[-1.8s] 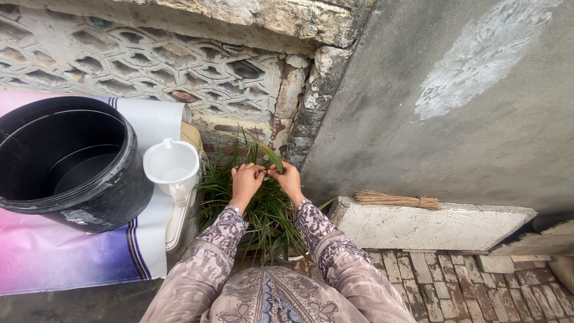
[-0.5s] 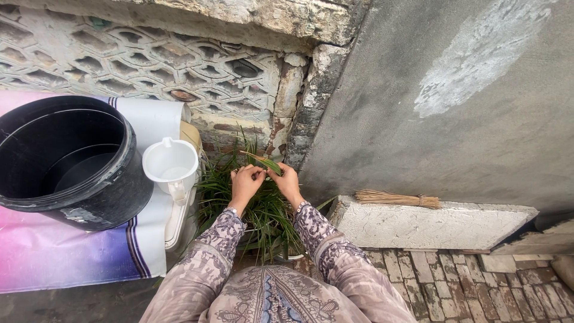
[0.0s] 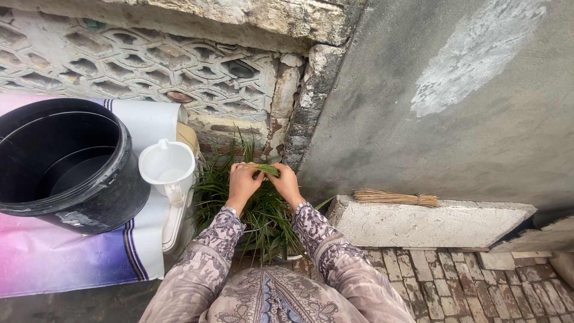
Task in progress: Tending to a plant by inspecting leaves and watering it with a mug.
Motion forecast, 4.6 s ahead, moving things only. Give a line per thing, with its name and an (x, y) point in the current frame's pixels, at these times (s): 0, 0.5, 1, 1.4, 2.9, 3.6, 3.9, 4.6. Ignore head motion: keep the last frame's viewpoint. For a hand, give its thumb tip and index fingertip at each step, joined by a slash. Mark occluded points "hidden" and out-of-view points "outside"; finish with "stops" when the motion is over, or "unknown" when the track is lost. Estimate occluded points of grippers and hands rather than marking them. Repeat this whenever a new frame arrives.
long broad green leaf with a dry tip: (265, 168) (261, 169) (294, 145) (310, 161) (296, 180) (295, 185) (276, 178) (280, 185)
left hand: (263, 172)/(260, 167) (261, 174)/(260, 170) (232, 164)/(231, 163) (223, 162)/(222, 162) (279, 194)/(271, 196) (273, 196)/(268, 199) (263, 182)/(258, 182) (291, 166)/(285, 150)
right hand: (268, 172)/(270, 168) (265, 173)/(266, 171) (285, 169)/(285, 171) (294, 164)/(297, 162) (309, 172)/(307, 167) (316, 172)/(310, 165) (345, 181)/(315, 159) (266, 189)/(269, 184)

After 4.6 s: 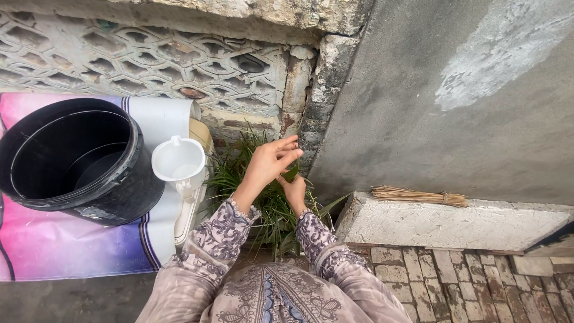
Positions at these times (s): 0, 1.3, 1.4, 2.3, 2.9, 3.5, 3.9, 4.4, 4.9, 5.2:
long broad green leaf with a dry tip: (291, 172) (285, 160) (288, 158) (295, 152) (289, 150) (264, 145) stops
left hand: (300, 153)/(295, 138) (240, 178)/(241, 170) (238, 181)/(239, 172) (243, 184)/(243, 175) (248, 184)/(249, 175) (251, 182)/(252, 172) (260, 185)/(260, 174) (192, 164)/(189, 160) (197, 175)/(192, 175) (187, 163)/(191, 160)
right hand: (278, 177)/(282, 173) (271, 178)/(282, 176) (277, 179)/(284, 176) (276, 176)/(280, 180) (286, 158)/(288, 158) (289, 157)/(300, 157) (290, 170)/(289, 166) (277, 205)/(276, 198) (272, 207)/(271, 200) (269, 184)/(259, 178)

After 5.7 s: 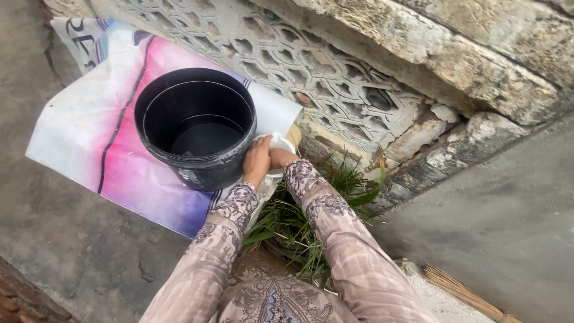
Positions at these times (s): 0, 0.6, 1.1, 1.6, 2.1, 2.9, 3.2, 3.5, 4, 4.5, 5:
right hand: (268, 166)/(267, 161) (263, 169)/(263, 162) (309, 152)/(305, 148) (345, 170)/(343, 163) (327, 180)/(326, 175) (295, 194)/(301, 194) (300, 190)/(304, 191) (306, 186)/(309, 187) (323, 173)/(325, 173) (341, 191)/(339, 184) (393, 214)/(393, 206)

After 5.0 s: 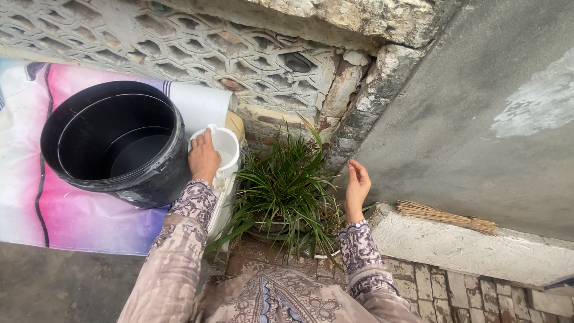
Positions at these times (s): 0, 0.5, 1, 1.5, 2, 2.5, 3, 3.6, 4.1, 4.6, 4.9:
long broad green leaf with a dry tip: (319, 149) (319, 149) (319, 149) (311, 148) (316, 158) (310, 158) (317, 162) (323, 162) (339, 154) (317, 155) (317, 155)
left hand: (216, 153)/(207, 130) (214, 153)/(205, 131) (215, 152)/(206, 131) (215, 154)/(205, 133) (215, 154)/(204, 134) (219, 155)/(208, 134) (218, 154)/(207, 132) (218, 154)/(208, 133) (219, 150)/(210, 131) (216, 135)/(212, 125) (233, 151)/(225, 140)
right hand: (351, 166)/(350, 160) (327, 188)/(331, 181) (303, 190)/(306, 185) (304, 197)/(307, 194) (298, 192)/(309, 188) (296, 188)/(302, 190) (295, 187)/(306, 193) (309, 178)/(316, 181) (366, 147)/(365, 146) (328, 184)/(326, 187) (304, 184)/(304, 182)

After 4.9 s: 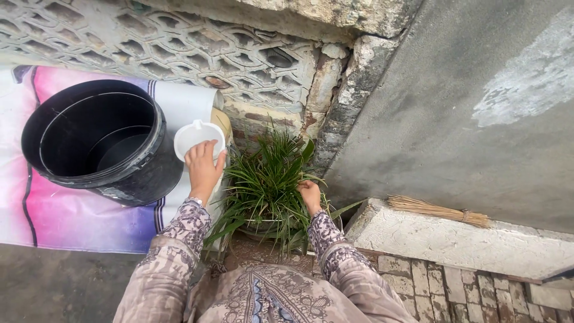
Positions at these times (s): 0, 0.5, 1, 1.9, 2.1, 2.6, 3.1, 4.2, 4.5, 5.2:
long broad green leaf with a dry tip: (307, 153) (308, 156) (314, 152) (322, 151) stops
left hand: (224, 152)/(216, 141) (226, 167)/(222, 148) (229, 168)/(225, 147) (236, 144)/(250, 135) (240, 145)/(256, 136) (259, 153)/(278, 147) (253, 156)/(257, 149) (229, 172)/(215, 160) (228, 173)/(215, 160) (335, 185)/(337, 175)
right hand: (298, 185)/(298, 183) (298, 184)/(302, 179) (312, 168)/(314, 168) (342, 171)/(324, 174) (318, 170)/(313, 168) (284, 166)/(284, 163) (316, 175)/(315, 171) (352, 159)/(363, 156) (348, 159)/(341, 153) (330, 180)/(337, 157)

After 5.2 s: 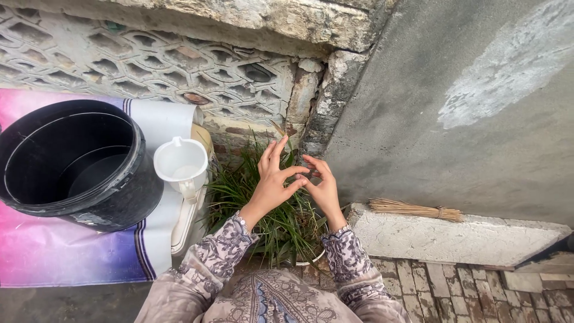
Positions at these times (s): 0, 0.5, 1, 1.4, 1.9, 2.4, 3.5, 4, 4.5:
left hand: (304, 182)/(305, 173) (281, 159)/(279, 156) (215, 103)/(204, 90) (213, 87)/(224, 99) (211, 119)/(189, 96) (183, 99)/(184, 86) (204, 160)/(200, 156) (202, 184)/(199, 179) (197, 169)/(200, 165)
right hand: (300, 178)/(305, 156) (312, 175)/(314, 161) (320, 187)/(316, 179) (317, 189)/(313, 181) (326, 218)/(321, 212) (328, 207)/(322, 201) (308, 209)/(303, 202) (310, 209)/(304, 203) (286, 204)/(279, 199)

